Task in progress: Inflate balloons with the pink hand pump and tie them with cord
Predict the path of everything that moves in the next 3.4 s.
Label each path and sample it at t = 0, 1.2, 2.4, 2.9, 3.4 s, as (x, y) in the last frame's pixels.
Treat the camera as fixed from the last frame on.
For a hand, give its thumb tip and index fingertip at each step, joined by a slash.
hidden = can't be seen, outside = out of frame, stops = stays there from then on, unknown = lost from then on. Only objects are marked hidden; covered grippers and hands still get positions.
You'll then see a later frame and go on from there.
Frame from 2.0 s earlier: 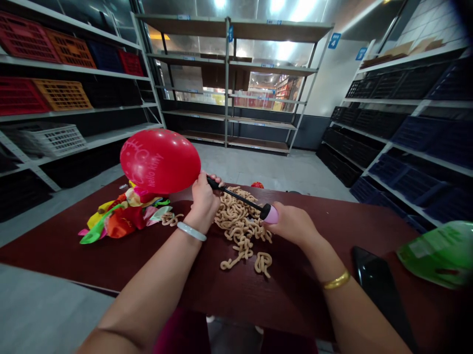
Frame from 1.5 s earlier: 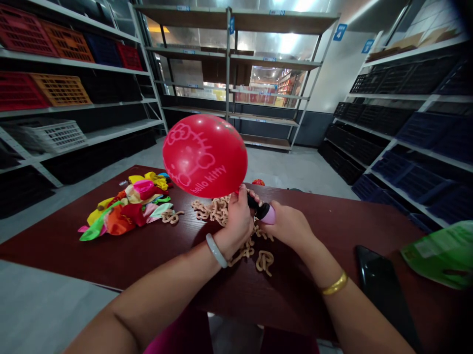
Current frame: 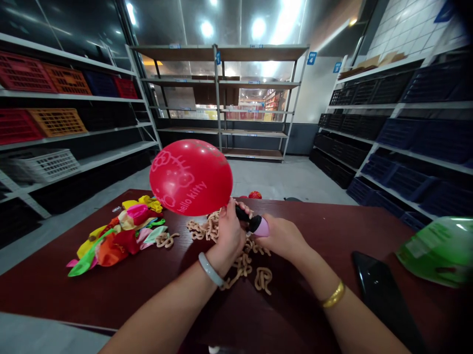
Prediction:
red Hello Kitty balloon: (191, 177) (189, 178) (158, 163) (190, 159) (184, 175)
pink hand pump: (261, 226) (263, 228) (276, 225) (274, 249) (274, 249)
piece of beige cord: hidden hidden hidden (242, 228) (247, 203)
left hand: (236, 197)/(236, 206) (235, 200)/(237, 205) (206, 189)/(204, 195) (214, 194)/(211, 202) (223, 193)/(219, 199)
right hand: (256, 236)/(263, 227) (254, 239)/(253, 213) (272, 229)/(274, 215) (245, 226)/(245, 229) (260, 186)/(262, 191)

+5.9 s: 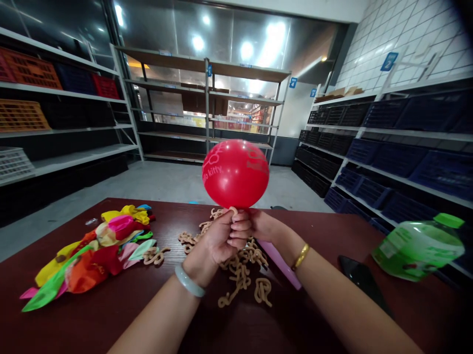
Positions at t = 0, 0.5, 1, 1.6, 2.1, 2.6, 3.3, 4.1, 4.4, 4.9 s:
red Hello Kitty balloon: (235, 174) (232, 172) (226, 173) (238, 173) (242, 175) (234, 175) (246, 177) (246, 176) (238, 174) (234, 183)
piece of beige cord: (234, 210) (237, 209) (235, 211) (238, 216) (240, 218) (239, 217) (242, 217) (247, 217) (247, 218) (256, 227)
left hand: (243, 211)/(236, 222) (239, 212)/(232, 218) (234, 210)/(234, 219) (245, 218)/(247, 222) (246, 218)/(248, 223) (251, 219)/(248, 226) (250, 219)/(251, 226) (253, 218)/(251, 228) (255, 217)/(248, 228) (269, 225)/(258, 237)
right hand: (235, 217)/(228, 219) (240, 209)/(237, 212) (241, 220)/(238, 223) (247, 218)/(249, 217) (246, 219)/(248, 217) (252, 218)/(250, 217) (252, 220)/(249, 220) (257, 217)/(257, 214) (254, 215)/(255, 215) (259, 209)/(255, 209)

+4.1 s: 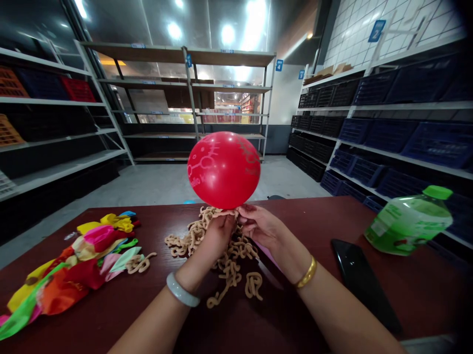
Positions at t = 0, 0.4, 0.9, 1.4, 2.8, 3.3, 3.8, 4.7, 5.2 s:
red Hello Kitty balloon: (224, 170) (215, 169) (212, 180) (220, 172) hidden hidden hidden hidden hidden
piece of beige cord: (229, 213) (229, 214) (240, 222) (243, 216) hidden hidden hidden hidden hidden
red balloon with gold pattern: (87, 274) (87, 274) (87, 274) (87, 274) (87, 274) (77, 283) (137, 208) (239, 214) (255, 211)
left hand: (236, 214)/(235, 224) (238, 212)/(232, 225) (252, 220)/(242, 233) (248, 218)/(238, 229) (225, 213)/(224, 218) unknown
right hand: (238, 212)/(239, 209) (236, 211)/(238, 210) (243, 203)/(240, 203) (245, 200)/(244, 202) (178, 199)/(180, 195) (80, 282)/(76, 274) (136, 201)/(139, 201) (240, 227)/(236, 214) (260, 201)/(256, 191)

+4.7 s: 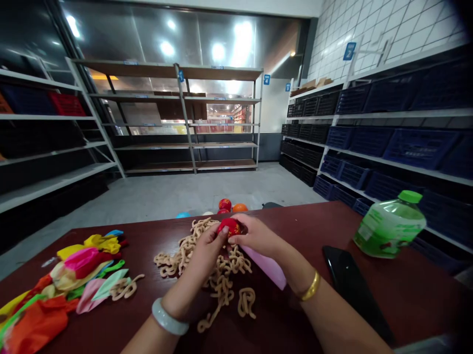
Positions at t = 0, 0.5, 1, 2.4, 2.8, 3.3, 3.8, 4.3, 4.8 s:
pink hand pump: (265, 264) (265, 264) (265, 264) (237, 251) (238, 252) (237, 249) (237, 261) (240, 262) (236, 272)
red balloon with gold pattern: (231, 227) (247, 224) (235, 224) (190, 221) (185, 219) (186, 210) (184, 210) (185, 213) (181, 215)
left hand: (232, 228)/(233, 229) (237, 238)/(237, 242) (231, 232)/(236, 232) (185, 213)/(192, 213) (194, 213)/(196, 215) (182, 210)/(202, 208) (188, 210)/(193, 211) (196, 216)/(203, 210) (196, 215)/(198, 218)
right hand: (231, 241)/(227, 228) (250, 213)/(247, 203) (240, 215)/(242, 207) (227, 258)/(229, 244) (226, 259)/(225, 245) (225, 255)/(222, 238) (223, 257)/(218, 251) (225, 254)/(220, 251) (227, 247)/(213, 268)

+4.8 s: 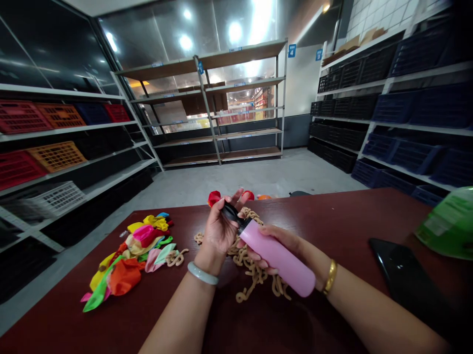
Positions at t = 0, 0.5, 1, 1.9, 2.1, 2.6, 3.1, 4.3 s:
pink hand pump: (272, 254) (246, 240) (257, 232) (260, 238) (265, 239) (254, 237) (269, 228) (260, 229)
red balloon with gold pattern: (214, 199) (195, 208) (151, 202) (145, 203) (154, 200) (183, 194) (150, 204) (183, 201)
left hand: (227, 199)/(229, 202) (215, 199)/(214, 196) (179, 201)/(177, 202) (180, 198)/(177, 204) (184, 198)/(181, 204) (218, 198)/(215, 207) (189, 198)/(187, 204) (219, 202)/(218, 209)
right hand: (259, 230)/(247, 248) (241, 258)/(241, 231) (265, 247)/(258, 229) (263, 254)/(254, 237) (267, 253)/(258, 237) (250, 254)/(248, 235) (275, 239)/(275, 225) (261, 239)/(264, 227)

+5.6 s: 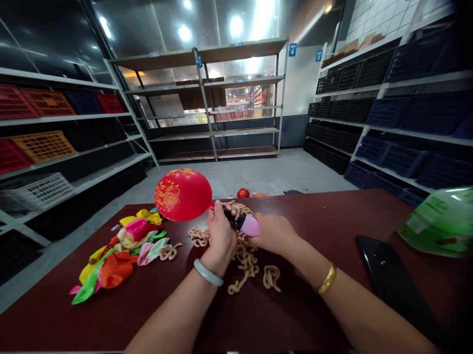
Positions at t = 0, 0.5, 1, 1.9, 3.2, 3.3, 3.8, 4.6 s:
pink hand pump: (251, 226) (257, 222) (253, 225) (256, 225) (255, 224) (255, 223) (263, 223) (261, 223)
red balloon with gold pattern: (183, 195) (144, 202) (187, 195) (182, 201) (185, 200) (179, 197) (156, 199) (149, 195)
left hand: (224, 199)/(225, 207) (185, 193)/(184, 199) (226, 200)/(226, 208) (218, 199)/(221, 207) (225, 199)/(228, 207) (219, 197)/(220, 205) (199, 195)/(201, 203) (194, 193)/(194, 200)
right hand: (250, 236)/(254, 223) (258, 233)/(263, 221) (254, 235)/(257, 223) (257, 234)/(262, 225) (255, 234)/(260, 224) (255, 235)/(259, 224) (266, 235)/(267, 225) (263, 236)/(265, 225)

